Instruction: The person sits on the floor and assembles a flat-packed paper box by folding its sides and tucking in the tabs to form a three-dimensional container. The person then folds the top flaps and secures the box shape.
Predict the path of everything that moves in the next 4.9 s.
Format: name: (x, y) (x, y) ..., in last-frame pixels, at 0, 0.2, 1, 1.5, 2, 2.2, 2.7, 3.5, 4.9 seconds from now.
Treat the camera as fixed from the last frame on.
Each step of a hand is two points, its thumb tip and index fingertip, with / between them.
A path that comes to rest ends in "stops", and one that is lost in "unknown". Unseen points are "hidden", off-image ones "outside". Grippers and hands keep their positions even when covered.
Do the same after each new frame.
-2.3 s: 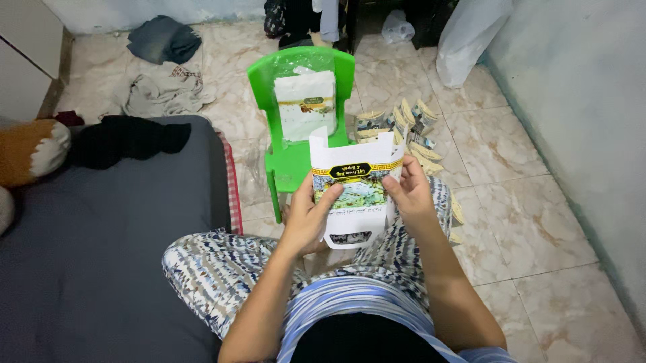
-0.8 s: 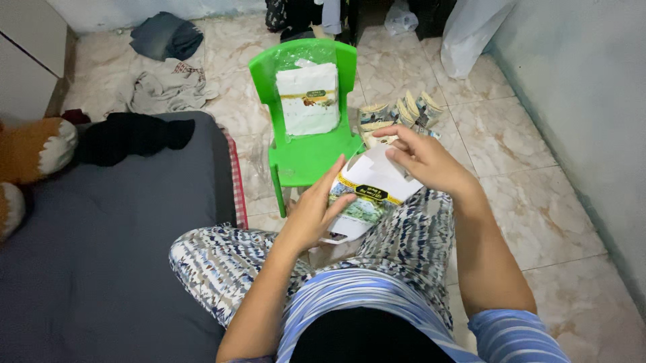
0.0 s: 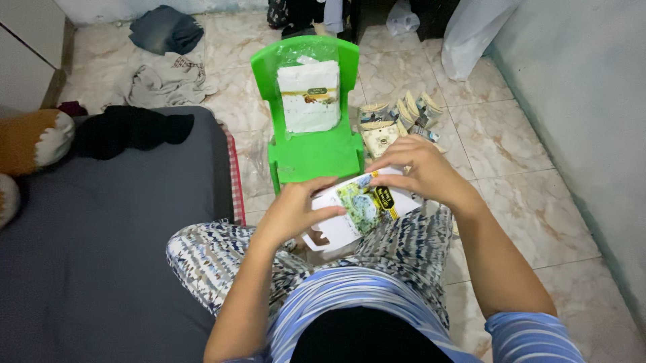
white printed paper gift box: (361, 209) (361, 203) (354, 210) (347, 182) (365, 170) (358, 181) (364, 193) (365, 204) (374, 197)
left hand: (344, 212)/(339, 178) (336, 203)/(336, 185) (343, 197)/(338, 195) (334, 179)/(332, 167) (348, 207)/(314, 168) (354, 215)/(306, 168) (357, 228)/(311, 194) (348, 233)/(315, 204) (357, 236)/(352, 204)
right hand: (374, 188)/(370, 173) (378, 184)/(377, 172) (355, 197)/(356, 189) (355, 170)/(359, 135) (363, 201)/(372, 162) (360, 213)/(378, 152) (376, 225)/(409, 188) (383, 228)/(393, 196) (378, 167)/(375, 163)

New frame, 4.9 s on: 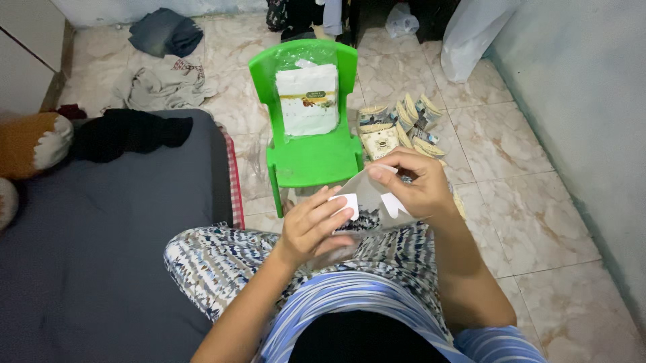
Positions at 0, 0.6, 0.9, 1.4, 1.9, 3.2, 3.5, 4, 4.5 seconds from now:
white printed paper gift box: (370, 204) (345, 189) (345, 187) (350, 200) (350, 201) (331, 239) (314, 228) (341, 188) (358, 180)
left hand: (354, 243)/(348, 211) (329, 223)/(313, 196) (321, 212)/(311, 192) (323, 192)/(318, 187) (319, 195)/(318, 195) (318, 183)/(343, 169) (326, 180)/(332, 168) (342, 210)/(307, 148) (352, 183)/(326, 153)
right hand: (374, 174)/(372, 170) (391, 174)/(380, 155) (377, 233)/(379, 183) (375, 181)/(374, 176) (372, 189)/(378, 179) (362, 214)/(354, 189) (365, 206)/(367, 193) (373, 188)/(377, 178) (381, 169)/(394, 138)

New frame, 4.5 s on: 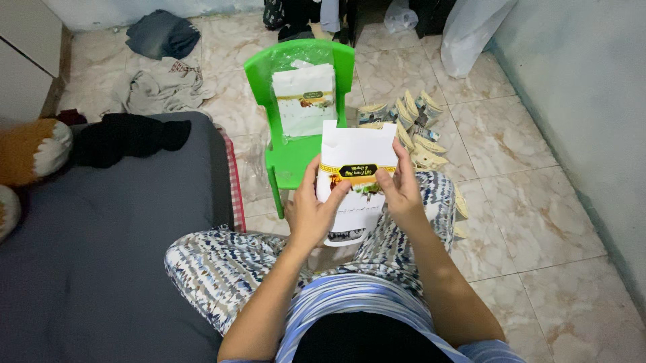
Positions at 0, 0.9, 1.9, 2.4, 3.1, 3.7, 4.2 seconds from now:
left hand: (349, 186)/(323, 155) (346, 202)/(323, 167) (320, 177)/(324, 178) (342, 202)/(337, 188) (339, 207)/(333, 189) (345, 209)/(343, 189) (332, 213)/(340, 191)
right hand: (379, 170)/(392, 139) (384, 187)/(412, 162) (351, 199)/(352, 183) (357, 199)/(357, 188) (363, 198)/(365, 185) (349, 209)/(348, 203) (336, 210)/(333, 207)

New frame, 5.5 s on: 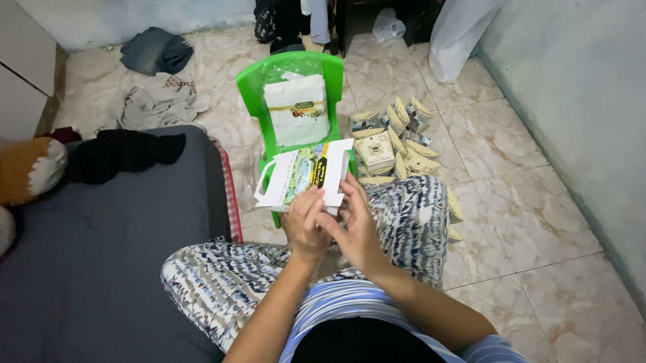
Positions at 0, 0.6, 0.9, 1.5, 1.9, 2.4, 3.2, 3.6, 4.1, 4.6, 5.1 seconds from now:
white printed paper gift box: (306, 177) (345, 201) (341, 192) (334, 195) (331, 197) (329, 197) (331, 203) (330, 204) (325, 200) stops
left hand: (328, 208)/(319, 200) (329, 211)/(292, 163) (329, 213)/(310, 193) (310, 198)/(298, 190) (310, 194)/(297, 182) (321, 196)/(298, 181) (330, 200)/(311, 190) (330, 200)/(314, 193) (319, 194)/(303, 186) (305, 189)/(306, 172) (300, 189)/(305, 170)
right hand: (321, 215)/(337, 179) (363, 196)/(359, 186) (366, 198)/(372, 175) (363, 187)/(374, 178) (355, 187)/(370, 162) (342, 191)/(349, 169) (358, 189)/(347, 174) (355, 193)/(345, 175) (360, 185)/(351, 165) (331, 218)/(350, 177) (354, 200)/(348, 180)

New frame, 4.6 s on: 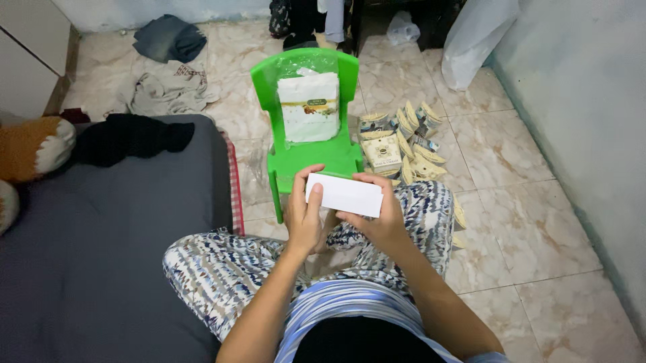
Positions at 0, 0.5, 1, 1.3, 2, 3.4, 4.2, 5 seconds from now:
white printed paper gift box: (344, 196) (340, 196) (341, 198) (348, 198) (345, 199) (333, 182) (330, 185) (350, 201)
left hand: (317, 186)/(318, 169) (312, 186)/(317, 167) (319, 187)/(321, 165) (323, 188)/(326, 165) (319, 191)/(324, 166) (292, 177)/(289, 166) (335, 209)/(312, 174) (331, 214)/(324, 193)
right hand: (340, 217)/(361, 177) (365, 200)/(359, 179) (337, 223)/(361, 181) (343, 217)/(366, 179) (341, 218)/(362, 183) (357, 196)/(372, 159) (362, 202)/(392, 151) (376, 197)/(378, 177)

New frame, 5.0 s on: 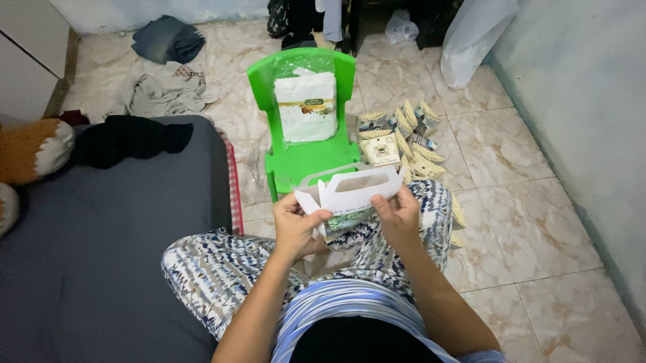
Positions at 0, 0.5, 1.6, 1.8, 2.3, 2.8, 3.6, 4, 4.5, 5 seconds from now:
white printed paper gift box: (348, 200) (355, 186) (340, 191) (342, 191) stops
left hand: (329, 213)/(322, 192) (338, 223)/(317, 171) (330, 219)/(286, 193) (326, 216)/(292, 191) (323, 220)/(297, 194) (326, 219)/(311, 191) (328, 207)/(301, 182) (335, 201)/(316, 167) (327, 191)/(319, 171) (339, 199)/(325, 174)
right hand: (374, 195)/(376, 176) (374, 190)/(387, 164) (354, 219)/(371, 186) (360, 218)/(373, 185) (362, 218)/(374, 195) (370, 214)/(410, 177) (372, 201)/(396, 168) (371, 188)/(383, 163) (362, 185)/(375, 167) (360, 186)/(372, 165)

